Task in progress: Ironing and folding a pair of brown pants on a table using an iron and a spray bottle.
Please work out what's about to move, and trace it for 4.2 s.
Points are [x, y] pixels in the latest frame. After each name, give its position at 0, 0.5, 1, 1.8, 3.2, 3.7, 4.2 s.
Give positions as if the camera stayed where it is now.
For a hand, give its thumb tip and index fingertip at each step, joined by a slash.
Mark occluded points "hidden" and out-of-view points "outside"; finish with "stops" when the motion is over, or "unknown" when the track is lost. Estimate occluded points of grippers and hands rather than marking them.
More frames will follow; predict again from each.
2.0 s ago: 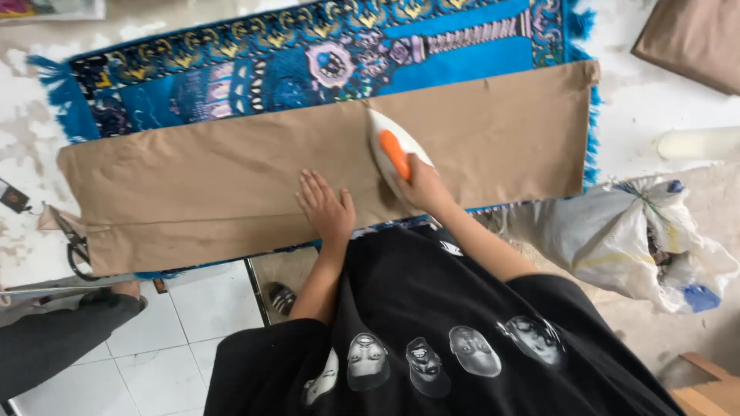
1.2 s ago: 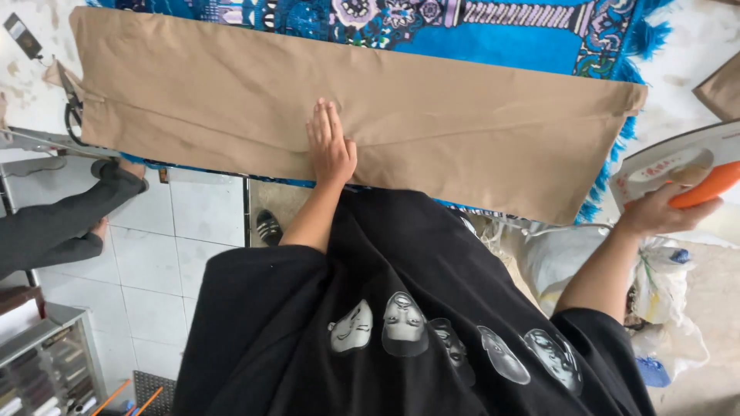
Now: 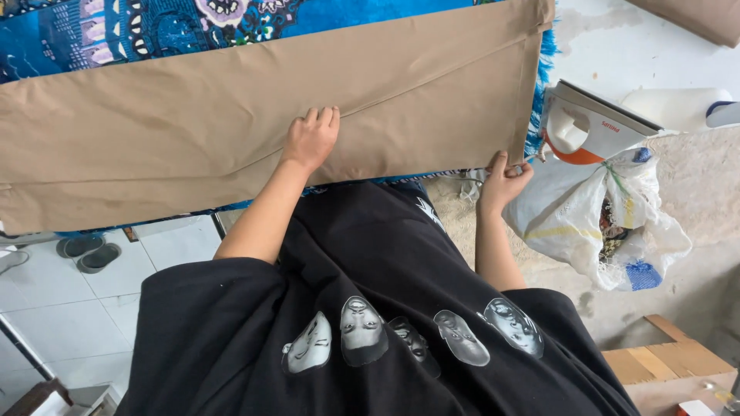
brown pants: [277, 121] [266, 122] [256, 130] [269, 127] [212, 128] [144, 145] [146, 138]
left hand: [326, 125]/[333, 112] [381, 126]/[380, 90] [386, 119]/[385, 88] [404, 118]/[404, 97] [237, 45]/[273, 40] [129, 113]/[145, 108] [91, 94]/[81, 106]
right hand: [507, 154]/[520, 161] [499, 157]/[515, 158] [488, 155]/[488, 137] [502, 152]/[525, 151] [322, 204]/[304, 194] [173, 233]/[146, 218] [246, 137]/[257, 107]

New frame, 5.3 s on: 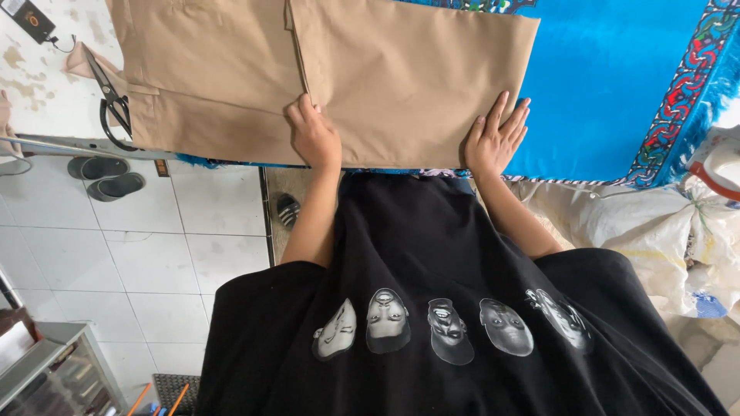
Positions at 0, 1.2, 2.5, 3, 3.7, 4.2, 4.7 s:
brown pants: [324, 83] [336, 69] [340, 82] [342, 92] [429, 105] [490, 125] [421, 107]
left hand: [315, 105]/[306, 95] [377, 75]/[363, 32] [343, 140]/[333, 107] [262, 136]/[248, 160] [278, 150]/[274, 129] [417, 144]/[395, 114] [370, 83]/[369, 67]
right hand: [480, 118]/[504, 93] [515, 88]/[536, 53] [498, 122]/[511, 130] [497, 120]/[499, 106] [609, 141]/[617, 124] [618, 160]/[618, 168] [470, 136]/[497, 108]

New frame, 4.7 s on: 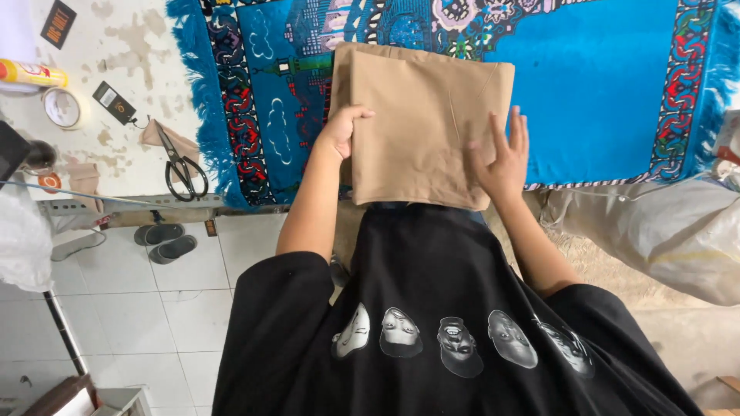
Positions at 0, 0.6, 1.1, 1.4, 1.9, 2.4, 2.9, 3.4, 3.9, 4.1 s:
brown pants: [424, 127] [415, 122] [414, 122] [413, 122] [486, 113] [493, 110] stops
left hand: [377, 113]/[376, 103] [354, 93]/[351, 71] [363, 138]/[340, 109] [358, 115]/[337, 110] [423, 134]/[403, 125] [450, 79]/[432, 52] [452, 89]/[434, 60] [451, 145]/[412, 118] [437, 111]/[421, 104] [421, 121]/[393, 110]
right hand: [471, 143]/[491, 114] [452, 144]/[468, 120] [450, 153]/[475, 131] [478, 128]/[498, 129] [574, 91]/[592, 83] [536, 39]/[557, 5] [536, 52]/[551, 16] [540, 129]/[562, 92] [571, 57]/[596, 2] [550, 171]/[559, 141]

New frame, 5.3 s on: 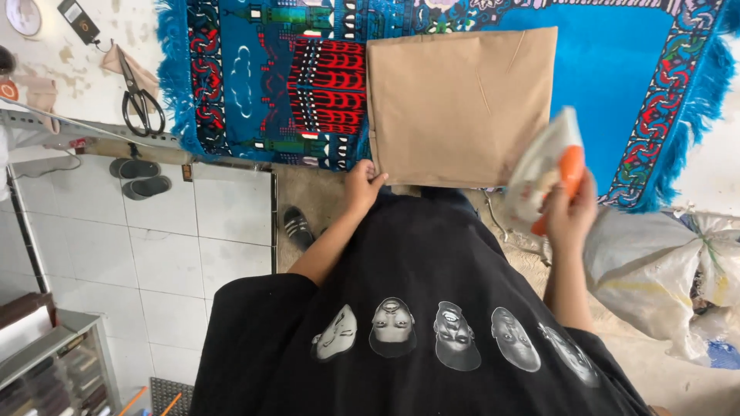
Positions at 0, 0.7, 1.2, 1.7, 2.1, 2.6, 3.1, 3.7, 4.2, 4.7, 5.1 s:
white and orange iron: [546, 173] [395, 127] [391, 125] [396, 183] [397, 118] [398, 78] [500, 68] [450, 126] [471, 167] [591, 168] [666, 138]
left hand: [388, 175]/[373, 167] [344, 157]/[346, 158] [340, 20]/[349, 32] [371, 54]/[363, 58] [372, 52]/[356, 71] [372, 50]/[366, 57] [370, 52]/[365, 57] [370, 51]/[366, 59] [410, 117]/[423, 91] [410, 157]/[425, 125] [410, 156]/[366, 115]
right hand: [564, 183]/[582, 164] [389, 124]/[405, 100] [388, 125]/[404, 103] [383, 195]/[400, 173] [391, 117]/[413, 100] [396, 71]/[411, 55] [502, 49]/[523, 40] [453, 107]/[474, 96] [470, 164]/[494, 159] [604, 160]/[656, 151] [657, 146]/[690, 154]

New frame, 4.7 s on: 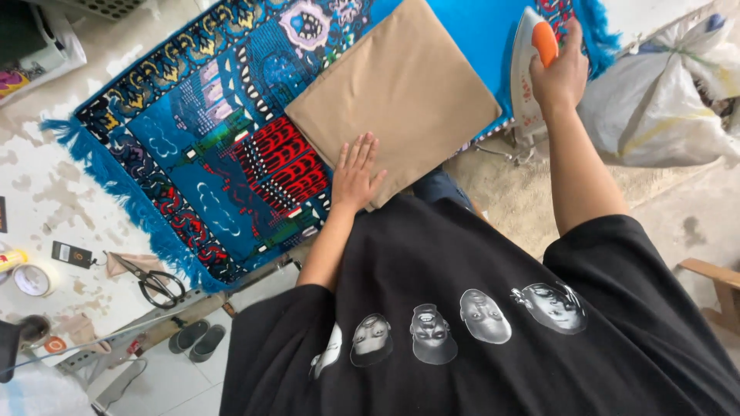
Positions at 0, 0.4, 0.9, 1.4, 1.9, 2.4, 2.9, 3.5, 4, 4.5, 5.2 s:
white and orange iron: [534, 69] [572, 3] [566, 25] stops
white spray bottle with blue nozzle: hidden outside outside outside [622, 149] [534, 209] [482, 199] [434, 217] [451, 247] [460, 225] [413, 178]
left hand: [386, 171]/[378, 139] [385, 171]/[328, 166] [379, 175]/[340, 177] [384, 197]/[363, 203] [382, 199]/[372, 201] [335, 236]/[352, 238] [309, 299]/[323, 300] [312, 299]/[325, 300] [318, 307]/[323, 311] [324, 286]/[328, 288] [327, 298]/[333, 305]
right hand: [538, 57]/[573, 19] [572, 14]/outside [603, 48]/[625, 12] outside [620, 133]/[633, 116] [519, 208]/[516, 201] [470, 190]/[471, 184] [421, 215]/[419, 203] [435, 252]/[436, 244] [442, 225]/[445, 218] [394, 182]/[392, 171]

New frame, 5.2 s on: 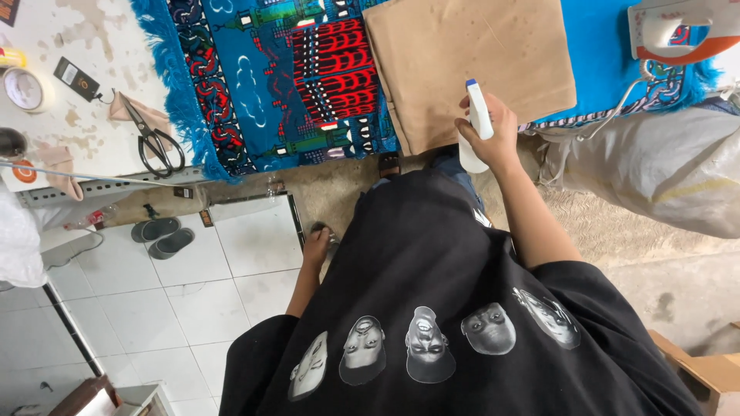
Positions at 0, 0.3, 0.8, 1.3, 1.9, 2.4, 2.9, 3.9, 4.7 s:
white and orange iron: [682, 30] [682, 30] [682, 30] [682, 30] [682, 30] [682, 30] [682, 30] outside [498, 22]
white spray bottle with blue nozzle: [475, 127] [455, 135] [530, 167] [571, 83] outside outside outside stops
left hand: [328, 226]/[330, 236] [326, 230]/[327, 237] [327, 221]/[332, 228] [362, 188]/[361, 188] [412, 121]/[390, 126] [405, 129]/[380, 127] [412, 136]/[379, 135] [421, 35]/[416, 1] [390, 55]/[378, 25]
right hand: [457, 123]/[461, 109] [438, 136]/[442, 124] [514, 158]/[522, 148] [557, 74]/[566, 62] outside unknown

